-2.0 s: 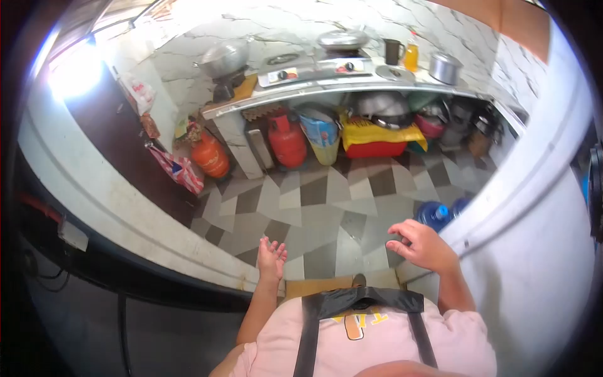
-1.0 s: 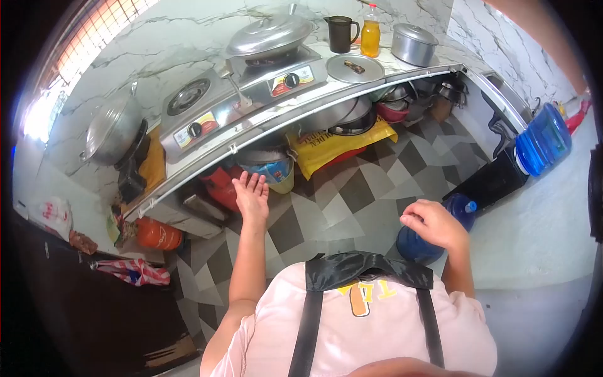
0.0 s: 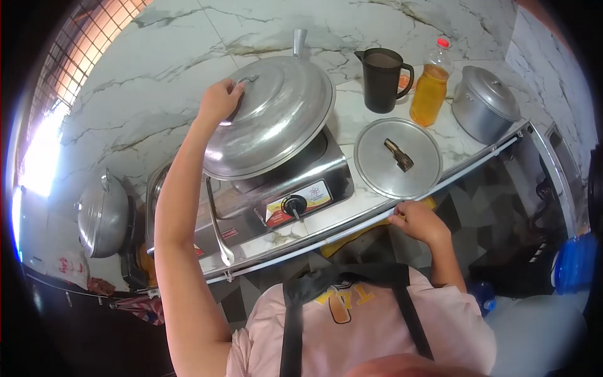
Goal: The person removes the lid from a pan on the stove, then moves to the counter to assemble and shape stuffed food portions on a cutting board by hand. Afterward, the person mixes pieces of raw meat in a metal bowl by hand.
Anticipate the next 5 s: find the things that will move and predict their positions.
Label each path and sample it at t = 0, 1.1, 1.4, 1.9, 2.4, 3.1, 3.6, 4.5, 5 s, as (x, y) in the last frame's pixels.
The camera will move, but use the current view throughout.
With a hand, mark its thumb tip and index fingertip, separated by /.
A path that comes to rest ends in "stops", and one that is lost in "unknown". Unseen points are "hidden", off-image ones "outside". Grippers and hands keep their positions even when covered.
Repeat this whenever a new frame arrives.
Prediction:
large domed metal wok lid: (264, 115) (162, 173) (170, 201) (175, 198) stops
metal wok with meat pieces: (271, 127) (271, 127) (271, 127) (270, 128) (270, 126) (261, 117) stops
left hand: (243, 86)/(233, 92) (136, 168)/(136, 177) (144, 193)/(143, 201) (152, 192)/(150, 201) (164, 187)/(149, 183) (209, 134)/(199, 123) (235, 147)/(232, 130) (238, 166)/(237, 136) (338, 270)/(352, 253)
right hand: (392, 218)/(401, 218) (386, 149)/(393, 149) (341, 79)/(341, 75) (296, 51)/(305, 48) (300, 51)/(304, 47) (334, 58)/(334, 53) (324, 45)/(326, 29) (363, 104)/(359, 96) (450, 303)/(459, 291)

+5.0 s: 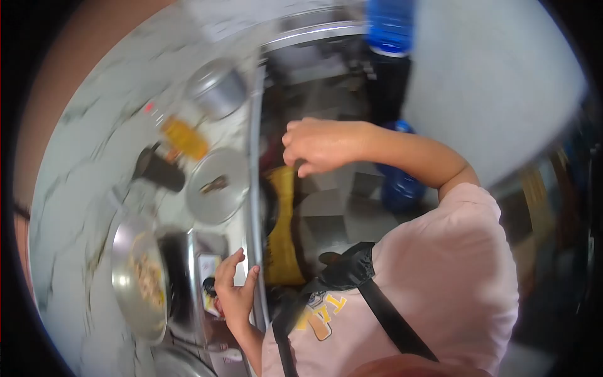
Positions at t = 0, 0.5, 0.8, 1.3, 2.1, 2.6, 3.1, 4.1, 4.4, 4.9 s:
small clear round bowl: hidden hidden hidden hidden hidden (487, 42) (487, 42) (469, 43) (466, 45) (457, 18)
aluminum foil cover: hidden hidden hidden hidden hidden (492, 39) (492, 39) (471, 34) (464, 35) (456, 14)
left hand: (254, 271)/(239, 254) (396, 265)/(389, 244) (458, 238)/(460, 224) (512, 208)/(511, 202) (529, 181)/(526, 176) (532, 159)/(527, 157) (514, 108)/(508, 105) (469, 39)/(470, 35) (467, 41)/(461, 36) (458, 18)/(453, 12)
right hand: (305, 175)/(296, 164) (533, 245)/(534, 231) unknown

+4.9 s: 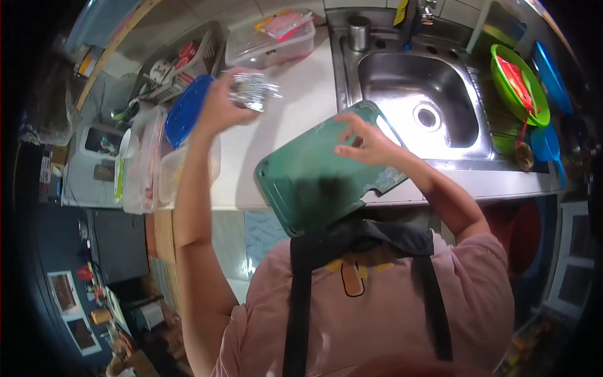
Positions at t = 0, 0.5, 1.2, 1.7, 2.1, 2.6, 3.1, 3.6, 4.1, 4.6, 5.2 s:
small clear round bowl: (247, 99) (329, 157) (328, 150) (330, 150) (331, 153) (316, 150) (321, 139) (337, 139) (342, 138) (346, 139) (349, 142)
aluminum foil cover: (253, 90) (328, 135) (351, 65) (394, 118) stops
large coated raw meat piece: hidden (328, 163) (328, 163) (335, 150) (338, 153) (313, 143) (285, 128) (272, 146) (292, 167) (287, 163) (280, 159)
rounded coated raw meat piece: hidden hidden hidden hidden hidden hidden (315, 163) (315, 163) (315, 163) (333, 152) (360, 112)
left hand: (258, 111)/(249, 72) (322, 164)/(320, 124) (328, 159)/(314, 131) (340, 162)/(335, 133) (337, 158)/(337, 135) (316, 140)/(313, 127) (295, 121)/(285, 105) (282, 122)/(273, 103) (292, 164)/(291, 142) (327, 160)/(316, 133) (335, 169)/(330, 151)
right hand: (339, 156)/(337, 130) (342, 142)/(331, 123) (348, 76)/(355, 54) (354, 140)/(344, 111) (345, 159)/(340, 125) (334, 146)/(331, 125) (341, 144)/(339, 126) (359, 139)/(357, 123) (343, 149)/(322, 134) (340, 140)/(333, 129) (362, 99)/(357, 94)

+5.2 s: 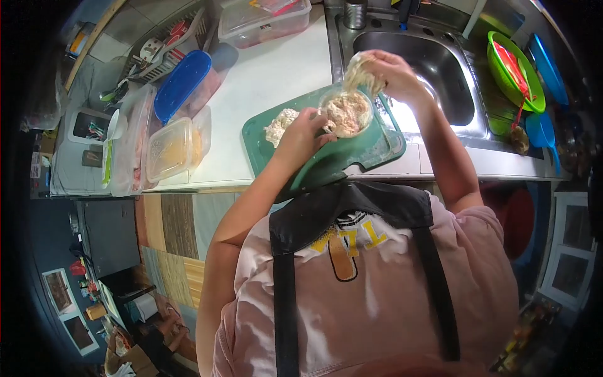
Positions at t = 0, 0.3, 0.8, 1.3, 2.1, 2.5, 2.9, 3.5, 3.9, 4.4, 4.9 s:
small clear round bowl: (346, 112) (345, 108) (340, 101) (340, 101) (336, 108) (338, 107) (337, 107) (333, 92) (310, 85) (311, 85) (301, 75)
rounded coated raw meat piece: (362, 74) (350, 91) (329, 136) (322, 144) stops
long coated raw meat piece: (347, 113) (347, 113) (347, 113) (332, 104) (333, 111) (336, 104) (335, 85) (354, 46) (354, 129) (358, 133) (358, 133)
medium coated raw meat piece: hidden hidden hidden hidden hidden hidden hidden (331, 92) (323, 93) (313, 94) (304, 95)
left hand: (332, 139)/(326, 121) (330, 129)/(323, 113) (336, 154)/(337, 130) (319, 134)/(321, 108) (332, 127)/(328, 103) (334, 129)/(330, 101) (334, 115)/(326, 83) (324, 105)/(321, 80) (304, 89)/(301, 83) (307, 92)/(301, 83) (292, 60)/(292, 51)
right hand: (361, 67)/(355, 63) (361, 95)/(349, 74) (355, 109)/(339, 93) (346, 107)/(331, 94) (347, 116)/(339, 108) (345, 104)/(341, 96) (347, 70)/(339, 68) (377, 32)/(360, 28) (354, 107)/(345, 95) (342, 105)/(334, 95) (332, 84)/(333, 67)

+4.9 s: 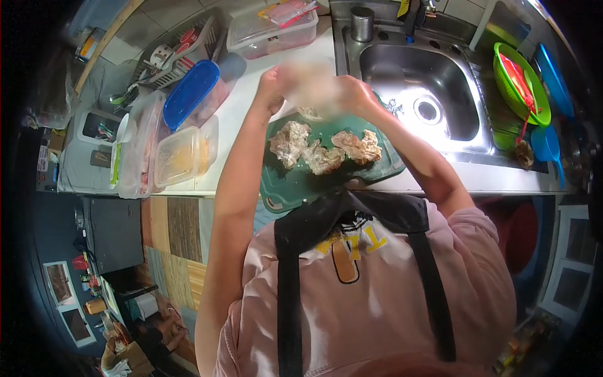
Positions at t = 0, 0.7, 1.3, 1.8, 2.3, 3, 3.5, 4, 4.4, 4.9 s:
small clear round bowl: (306, 90) (399, 87) (398, 100) stops
large coated raw meat piece: (289, 143) (289, 143) (289, 143) (297, 133) (291, 143) (278, 137) (282, 149) (280, 153) (284, 152) (284, 150)
medium coated raw meat piece: (309, 108) (339, 119) (337, 131) (336, 132) (336, 132) (328, 123) (324, 127) stops
small raw meat scrap: hidden (358, 79) hidden hidden (321, 108) stops
left hand: (297, 75)/(298, 65) (341, 126)/(343, 109) (350, 110)/(351, 96) (298, 139)/(291, 119) (290, 143)/(288, 137) (282, 139)/(280, 124) (274, 158)/(273, 150) (271, 145)/(263, 137) (287, 154)/(279, 140) (271, 142)/(271, 133)
right hand: (336, 98)/(338, 81) (409, 90)/(416, 83) (382, 96)/(382, 83) (365, 99)/(367, 97) (330, 113)/(319, 99) (339, 139)/(333, 136) (313, 173)/(294, 167) (306, 153)/(290, 151) (297, 142)/(282, 126) (294, 136)/(294, 123)

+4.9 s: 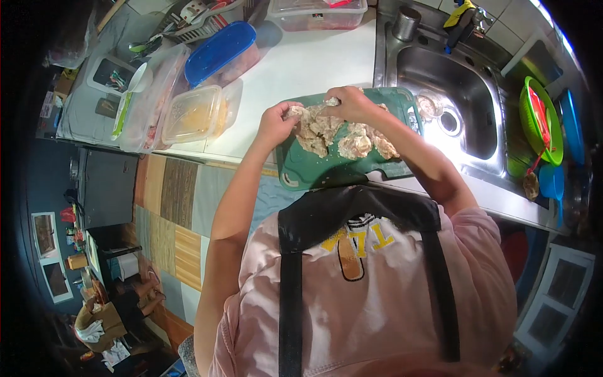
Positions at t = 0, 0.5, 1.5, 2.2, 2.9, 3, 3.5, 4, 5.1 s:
left hand: (299, 116)/(300, 108) (299, 108)/(302, 101) (297, 125)/(301, 110) (295, 119)/(298, 112) (301, 117)/(305, 106) (297, 107)/(298, 103) (294, 142)/(292, 129) (289, 111)/(289, 89) (487, 147)/(491, 125)
right hand: (325, 116)/(327, 102) (334, 122)/(325, 104) (328, 119)/(319, 100) (351, 85)/(342, 71) (378, 140)/(361, 139) (365, 128)/(348, 122) (324, 122)/(319, 123) (339, 113)/(314, 94) (552, 211)/(559, 202)

